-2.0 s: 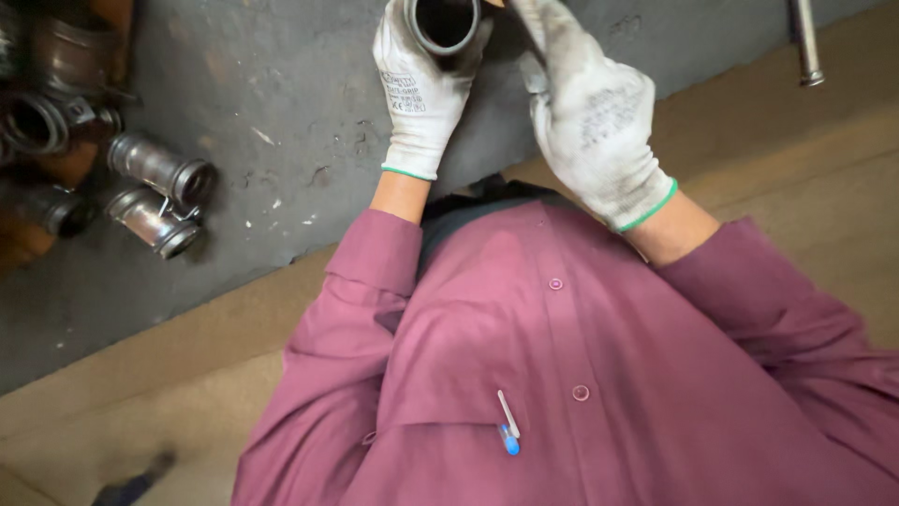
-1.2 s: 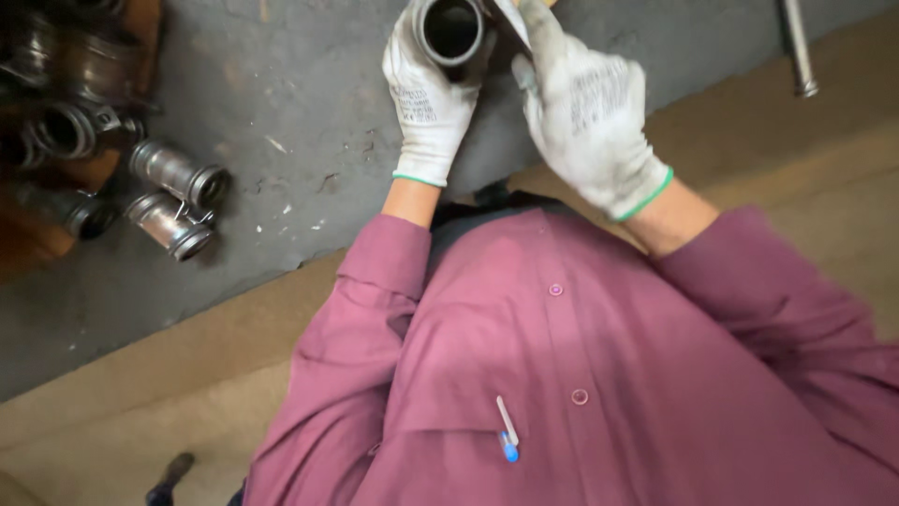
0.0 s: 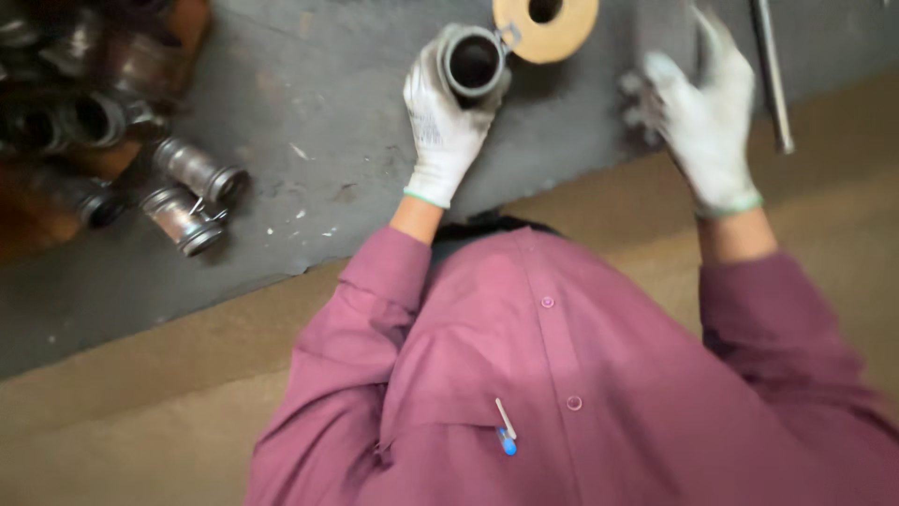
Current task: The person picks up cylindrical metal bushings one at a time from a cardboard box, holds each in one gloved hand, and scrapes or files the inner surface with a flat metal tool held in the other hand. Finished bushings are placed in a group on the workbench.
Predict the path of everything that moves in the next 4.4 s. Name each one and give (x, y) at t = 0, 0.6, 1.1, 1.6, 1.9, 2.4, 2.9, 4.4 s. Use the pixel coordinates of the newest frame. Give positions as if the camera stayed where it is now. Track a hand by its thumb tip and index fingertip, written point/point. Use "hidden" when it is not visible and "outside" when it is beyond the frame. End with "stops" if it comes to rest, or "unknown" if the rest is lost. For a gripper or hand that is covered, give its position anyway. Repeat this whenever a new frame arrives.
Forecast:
metal bushing with tab: (199, 170) (199, 170) (199, 170) (199, 170) (199, 170) (211, 140) (284, 47) (473, 66)
flat slotted metal plate: (664, 49) (700, 33) (682, 52) (699, 34) (706, 31) (703, 38) (700, 40) (534, 66)
right hand: (650, 58)/(661, 28) (692, 57)/(686, 48) (682, 67)/(679, 60) (703, 61)/(710, 47) (714, 68)/(709, 54) (694, 59)/(689, 58) (692, 59)/(690, 57) (546, 115)/(557, 67)

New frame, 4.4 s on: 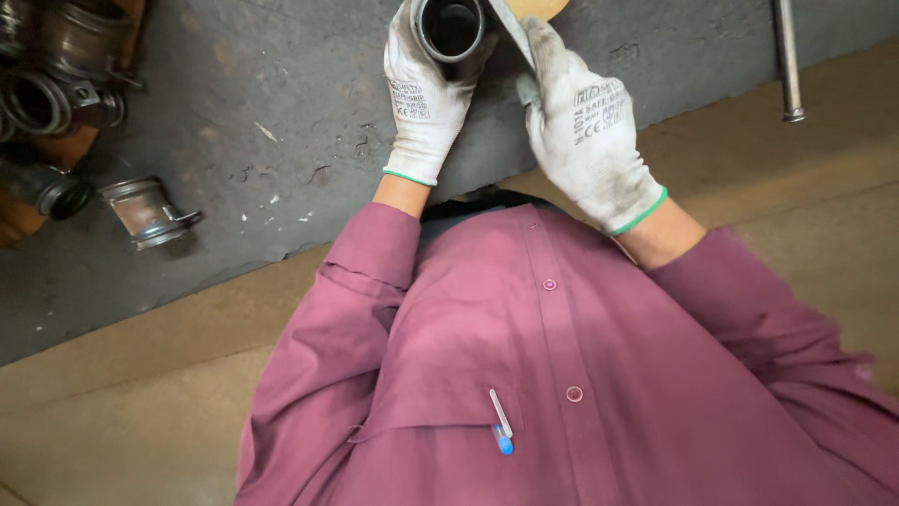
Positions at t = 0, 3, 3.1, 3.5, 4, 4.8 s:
metal bushing with tab: (146, 212) (146, 212) (146, 212) (133, 200) (350, 116) (437, 50)
flat slotted metal plate: (513, 31) (686, 19) (688, 16) (696, 1) (693, 19) (656, 71)
right hand: (529, 90)/(539, 33) (683, 59)/(675, 46) (686, 49)/(683, 41) (695, 33)/(692, 30) (681, 40)/(683, 37) (636, 110)/(651, 81)

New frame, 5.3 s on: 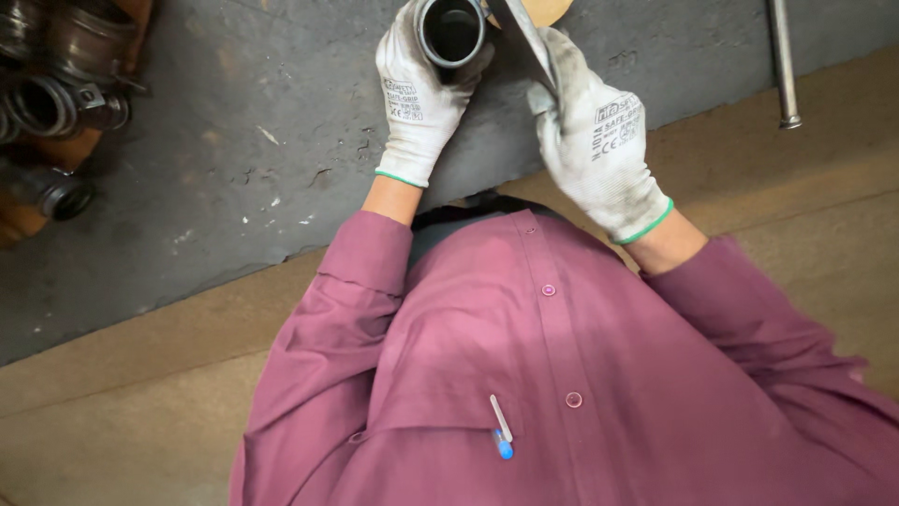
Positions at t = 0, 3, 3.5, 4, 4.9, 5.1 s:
metal bushing with tab: (91, 39) hidden hidden (179, 82) (408, 94) (402, 108)
flat slotted metal plate: (525, 42) (690, 21) (688, 20) (691, 37) (690, 68) (685, 75)
right hand: (548, 90)/(553, 36) (694, 47)/(689, 55) (694, 53)/(694, 49) (691, 55)/(688, 56) (685, 67)/(671, 76) (682, 80)/(668, 78)

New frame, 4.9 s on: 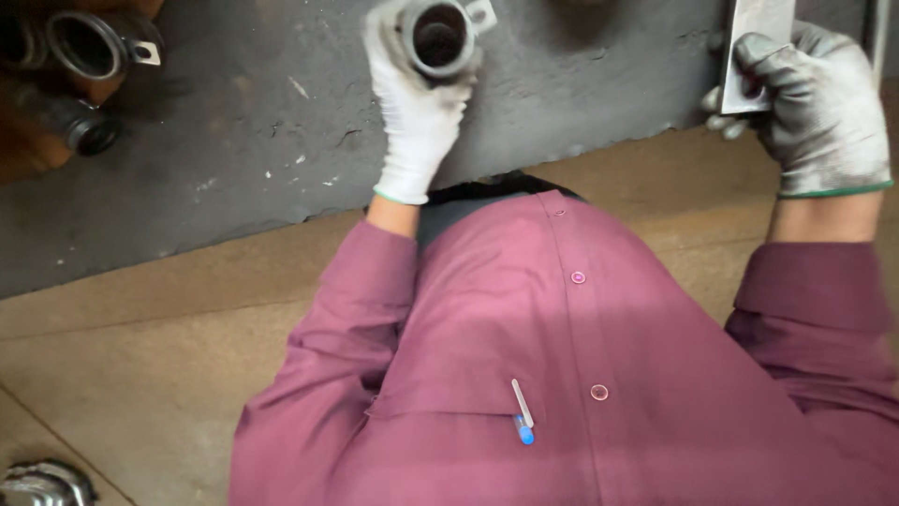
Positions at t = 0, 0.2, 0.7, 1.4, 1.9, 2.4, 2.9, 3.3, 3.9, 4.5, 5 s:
metal bushing with tab: (438, 38) (428, 56) outside outside outside (480, 75) (436, 82) (447, 68) (487, 69) stops
flat slotted metal plate: (759, 42) (755, 47) (709, 36) outside outside outside outside stops
flat metal file: hidden hidden hidden hidden hidden hidden hidden outside (530, 51) (528, 45) (510, 31)
left hand: (459, 72)/outside (461, 84)/(416, 13) (530, 31)/outside (548, 9)/outside (545, 3)/outside (484, 85)/(460, 31) (441, 81)/(399, 41) (478, 95)/(407, 19) (509, 101)/(441, 29) (502, 101)/(434, 34) (501, 104)/(438, 33)
right hand: (750, 43)/(731, 53) (745, 58)/(728, 55) (679, 85)/(680, 54) (619, 47)/outside (603, 27)/outside outside outside outside (580, 116)/(564, 60) (549, 76)/(533, 31) (568, 79)/(538, 34)

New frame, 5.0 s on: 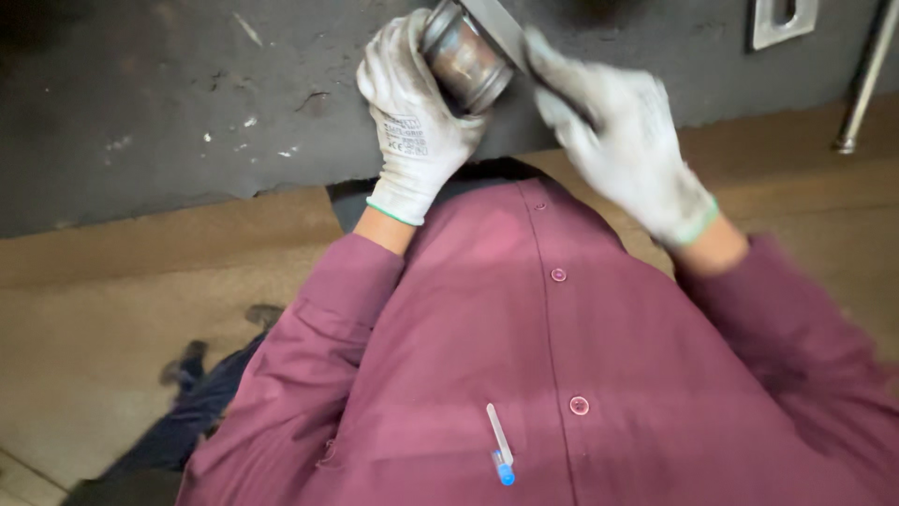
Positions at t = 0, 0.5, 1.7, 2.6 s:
metal bushing with tab: (466, 59) (470, 61) (452, 49) (448, 59)
flat metal file: (503, 31) (506, 36) (526, 45) hidden
right hand: (556, 90)/(532, 40) (554, 98)/(533, 45) (572, 114)/(570, 65) unknown

